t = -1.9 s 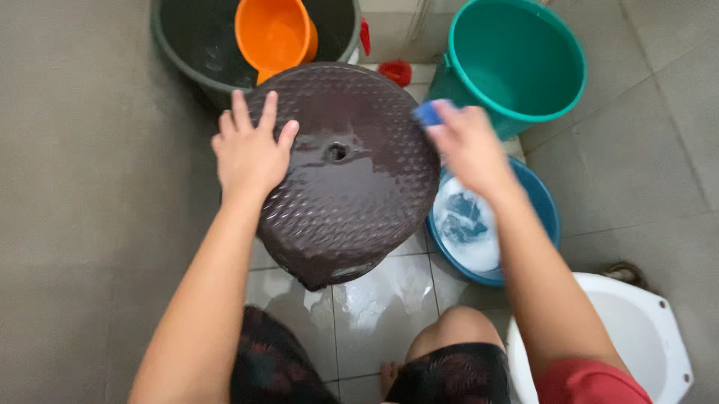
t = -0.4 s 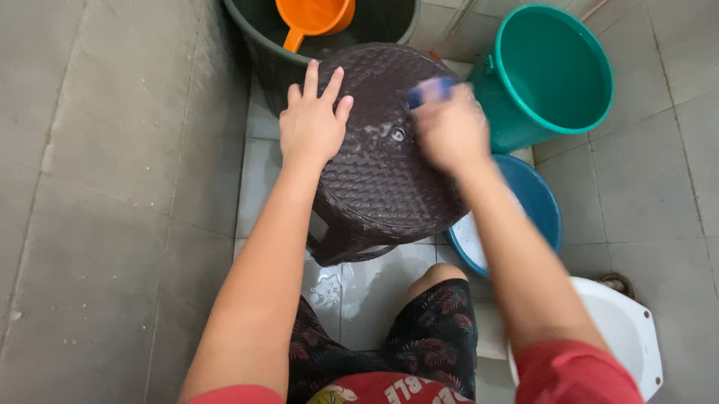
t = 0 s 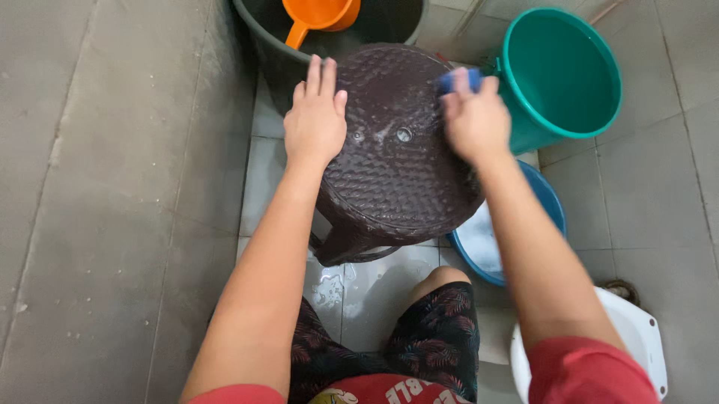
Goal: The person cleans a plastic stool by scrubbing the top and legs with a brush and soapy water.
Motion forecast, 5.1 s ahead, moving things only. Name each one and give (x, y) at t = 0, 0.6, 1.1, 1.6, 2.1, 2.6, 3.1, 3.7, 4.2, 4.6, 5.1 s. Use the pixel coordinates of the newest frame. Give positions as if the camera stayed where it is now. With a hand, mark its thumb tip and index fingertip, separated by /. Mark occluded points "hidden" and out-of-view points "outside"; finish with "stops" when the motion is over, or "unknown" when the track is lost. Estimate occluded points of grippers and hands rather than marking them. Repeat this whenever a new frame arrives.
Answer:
blue scrub brush: (460, 82) (423, 82) (361, 88) (393, 58) (422, 37) (457, 49) (466, 75) (482, 94) (429, 122) (442, 116) (415, 89)
left hand: (342, 96)/(327, 64) (340, 111)/(317, 77) (326, 104)/(314, 80) (325, 105)/(315, 82) (320, 101)/(315, 80) stops
right hand: (436, 102)/(445, 79) (417, 100)/(424, 78) (371, 108)/(373, 87) (388, 78)/(392, 51) (398, 48)/(403, 19) (433, 67)/(441, 39) (446, 95)/(450, 70) (461, 113)/(466, 83) (423, 141)/(425, 112) (428, 140)/(429, 111) (405, 110)/(411, 78)

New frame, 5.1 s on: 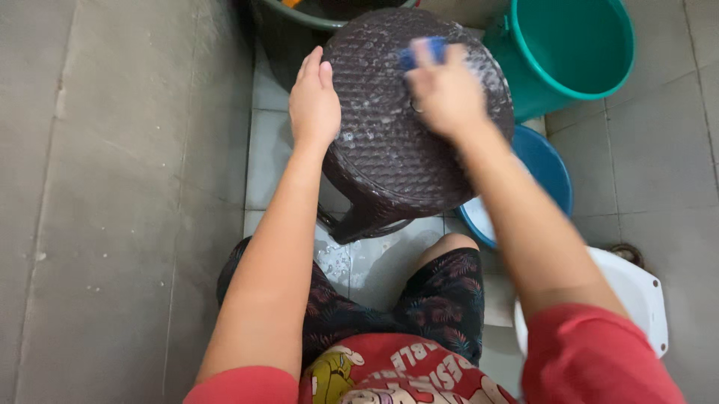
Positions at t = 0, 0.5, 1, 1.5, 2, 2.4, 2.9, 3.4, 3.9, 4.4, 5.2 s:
blue scrub brush: (424, 54) (401, 52) (338, 56) (370, 21) (354, 18) (397, 2) (483, 30) (408, 100) (426, 120) (517, 75) (474, 182)
left hand: (324, 64)/(317, 48) (318, 61)/(314, 46) (305, 49)/(316, 47) (330, 60)/(319, 48) (332, 62)/(321, 48) (332, 62)/(322, 49) (330, 62)/(320, 48) (327, 60)/(318, 45) (328, 60)/(320, 45) (412, 109)/(398, 61) (418, 124)/(411, 71)
right hand: (414, 77)/(419, 42) (390, 79)/(392, 53) (345, 81)/(345, 57) (369, 44)/(368, 9) (361, 40)/(363, 15) (387, 21)/outside (462, 46)/(472, 14) (407, 124)/(408, 94) (426, 143)/(432, 111) (498, 99)/(511, 70) (470, 184)/(481, 181)

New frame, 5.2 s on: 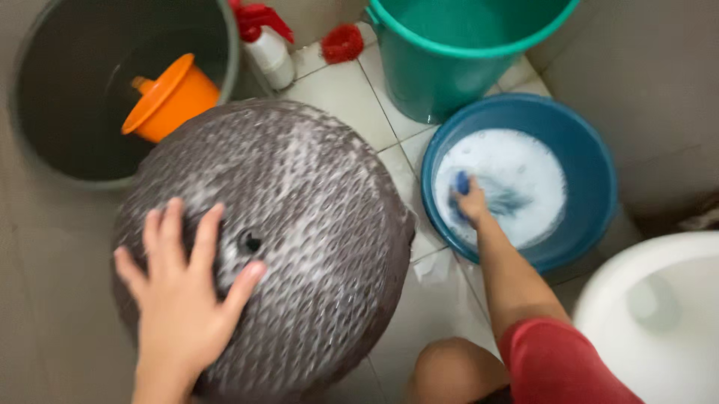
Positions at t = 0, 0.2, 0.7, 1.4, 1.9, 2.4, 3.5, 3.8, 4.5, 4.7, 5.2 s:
blue scrub brush: (462, 185) (449, 154) (301, 189) (306, 182) (258, 239) (180, 209) (107, 325) (269, 325) outside (239, 387) outside
left hand: (259, 269)/(211, 212) (251, 273)/(202, 216) (220, 273)/(196, 224) (216, 271)/(195, 222) (182, 290)/(136, 250) (165, 297)/(130, 258) (94, 309)/(86, 282) (93, 311)/(82, 284) (102, 305)/(89, 281) stops
right hand: (457, 191)/(470, 179) (447, 156)/(454, 134) (300, 242)/(280, 201) (301, 225)/(281, 185) (278, 255)/(257, 216) (205, 227)/(182, 191) (136, 350)/(94, 316) (283, 354)/(234, 318) outside outside/(217, 396) outside

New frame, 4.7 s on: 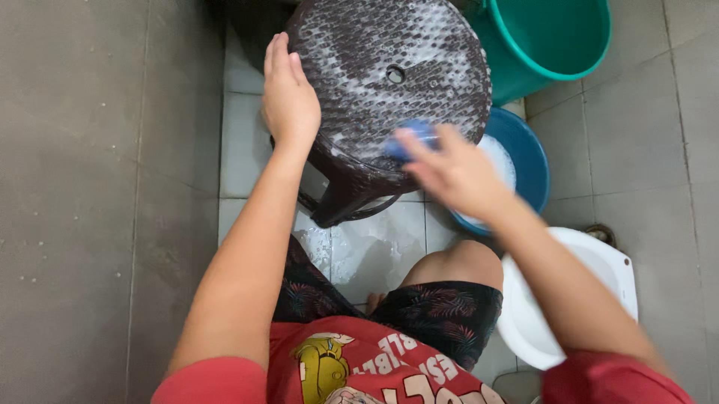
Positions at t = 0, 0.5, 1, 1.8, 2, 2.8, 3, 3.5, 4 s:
blue scrub brush: (410, 139) (393, 169) (411, 170) (439, 134) (480, 58) outside (312, 44) (407, 2) (461, 57)
right hand: (412, 173)/(400, 136) (402, 199)/(381, 166) (404, 201)/(387, 168) (447, 153)/(447, 123) (465, 77)/(469, 46) outside (316, 76)/(309, 32) (402, 14)/outside (448, 71)/(454, 41)

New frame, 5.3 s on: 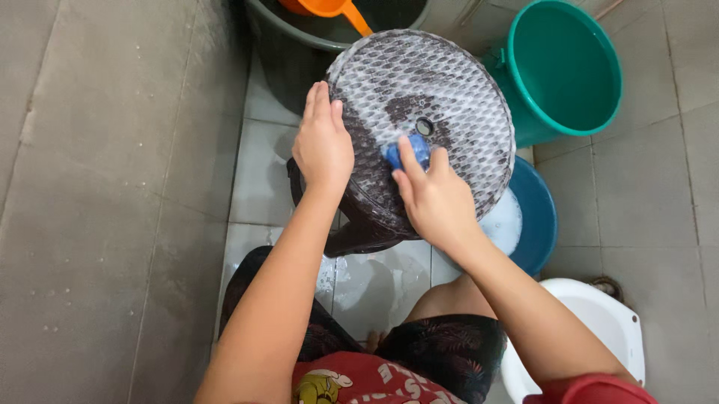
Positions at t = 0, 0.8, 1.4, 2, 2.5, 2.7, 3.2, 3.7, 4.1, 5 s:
blue scrub brush: (407, 153) (414, 82) (441, 91) (487, 106) (523, 126) (508, 77) (513, 119) (366, 116) (345, 77) (353, 98)
right hand: (391, 170)/(395, 133) (401, 96)/(411, 65) (432, 106)/(439, 76) (474, 119)/(482, 91) (509, 136)/(518, 106) (496, 91)/(504, 63) (498, 133)/(505, 105) (357, 142)/(361, 105) (332, 100)/(342, 66) (343, 118)/(352, 85)

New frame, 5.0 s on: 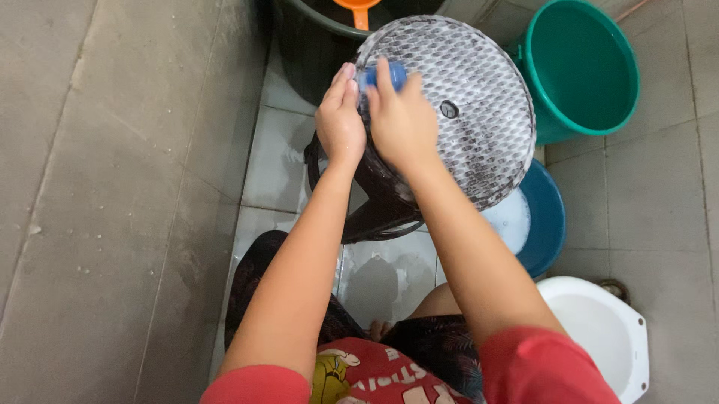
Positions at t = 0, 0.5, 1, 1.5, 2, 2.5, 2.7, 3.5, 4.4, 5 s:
blue scrub brush: (382, 77) (413, 96) (429, 131) (512, 126) (406, 28) (443, 10) (411, 28) (537, 124) (488, 175) (468, 176)
left hand: (351, 82)/(349, 65) (369, 83)/(358, 62) (362, 104)/(357, 62) (389, 89)/(368, 61) (380, 86)/(368, 62) stops
right hand: (370, 97)/(382, 65) (398, 109)/(412, 80) (416, 144)/(426, 114) (497, 136)/(512, 110) (412, 45)/(418, 12) (421, 28)/(429, 3) (412, 60)/(411, 41) (511, 137)/(524, 113) (469, 193)/(483, 163) (460, 191)/(468, 161)

